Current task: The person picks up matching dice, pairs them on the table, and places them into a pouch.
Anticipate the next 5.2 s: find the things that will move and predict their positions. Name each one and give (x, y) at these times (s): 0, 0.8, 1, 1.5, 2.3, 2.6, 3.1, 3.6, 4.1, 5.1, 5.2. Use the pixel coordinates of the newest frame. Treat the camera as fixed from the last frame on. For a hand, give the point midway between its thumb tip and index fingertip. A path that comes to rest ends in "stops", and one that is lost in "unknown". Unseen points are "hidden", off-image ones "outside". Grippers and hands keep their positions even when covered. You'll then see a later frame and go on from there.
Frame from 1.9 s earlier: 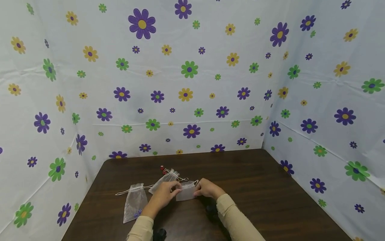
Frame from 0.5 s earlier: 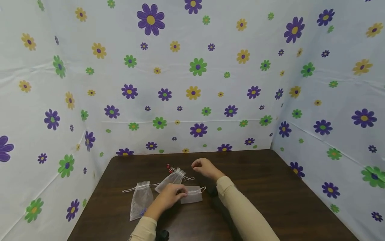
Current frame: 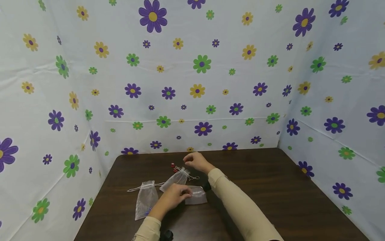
red die with white pips: (175, 169) (176, 169) (176, 168) (176, 168) (193, 164) (206, 166) (212, 170) stops
left hand: (191, 198) (189, 199) (189, 199) (188, 199) (188, 200) (188, 200) (187, 201) (187, 200) (187, 201) (185, 207) (185, 207)
right hand: (184, 164) (173, 169) (174, 170) (173, 172) (191, 165) (205, 168) (212, 174) (212, 174) (205, 167) (178, 164) (177, 165)

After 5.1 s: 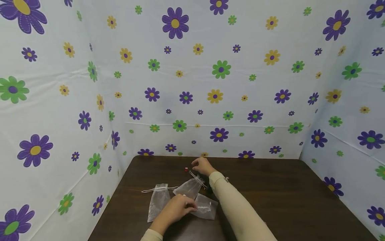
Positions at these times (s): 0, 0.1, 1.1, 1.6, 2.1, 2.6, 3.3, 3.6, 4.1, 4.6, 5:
sheer white drawstring pouch: (205, 208) (205, 208) (201, 212) (203, 212) (205, 211) (208, 212) (209, 211) (209, 212) (212, 210) stops
red die with white pips: (186, 169) (186, 169) (187, 171) (194, 165) (222, 165) (231, 179) stops
left hand: (197, 213) (196, 214) (194, 216) (195, 216) (197, 217) (200, 219) (202, 217) (203, 217) (207, 214) stops
right hand: (192, 169) (191, 169) (184, 172) (192, 166) (222, 165) (232, 183) stops

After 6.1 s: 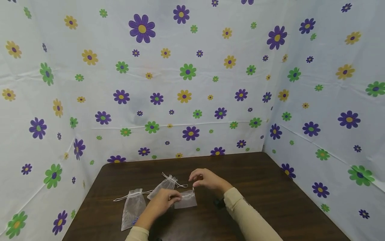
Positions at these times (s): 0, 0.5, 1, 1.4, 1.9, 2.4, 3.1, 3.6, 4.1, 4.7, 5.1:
red die with white pips: (204, 176) (204, 176) (204, 176) (204, 176) (204, 175) (204, 175) (204, 176) (204, 176) (204, 173) (196, 170) (193, 172)
right hand: (190, 185) (189, 196) (189, 198) (198, 181) (204, 177) (203, 178) (204, 179) (205, 179) (204, 175) (194, 174) (191, 176)

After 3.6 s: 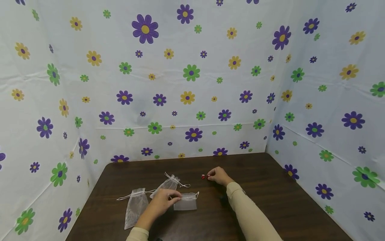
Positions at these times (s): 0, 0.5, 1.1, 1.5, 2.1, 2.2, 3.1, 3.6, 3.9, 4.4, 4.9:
red die with white pips: (207, 177) (207, 173) (199, 170) (196, 173) (190, 178) (190, 180) (190, 207) stops
right hand: (208, 180) (206, 176) (197, 174) (194, 176) (188, 183) (188, 185) (191, 178) (200, 174) (202, 175) (202, 178) (202, 179)

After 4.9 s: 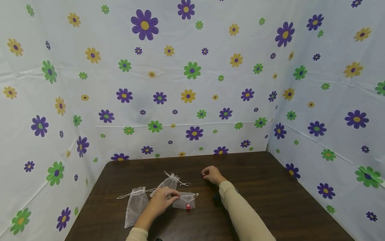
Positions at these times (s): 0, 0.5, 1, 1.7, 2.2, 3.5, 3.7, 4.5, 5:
red die with white pips: (203, 175) (204, 175) (203, 175) (202, 174) (199, 170) (188, 181) (185, 206) (181, 206) (186, 203)
left hand: (179, 200) (179, 200) (179, 199) (178, 200) (179, 200) (180, 199) (179, 199) (179, 198) (178, 192)
right hand: (203, 178) (202, 178) (202, 178) (201, 178) (198, 174) (185, 185) (184, 187) (191, 203) (191, 193)

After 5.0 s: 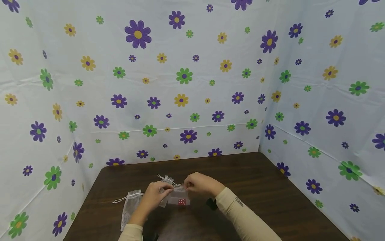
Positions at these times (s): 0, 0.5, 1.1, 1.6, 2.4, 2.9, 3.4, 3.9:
red die with white pips: (180, 202) (182, 202) (179, 208) stops
red die with white pips: (184, 202) (185, 202) (182, 207) stops
left hand: (172, 192) (171, 189) (168, 186) (167, 186) (164, 186) stops
right hand: (185, 192) (185, 188) (186, 183) (190, 182) stops

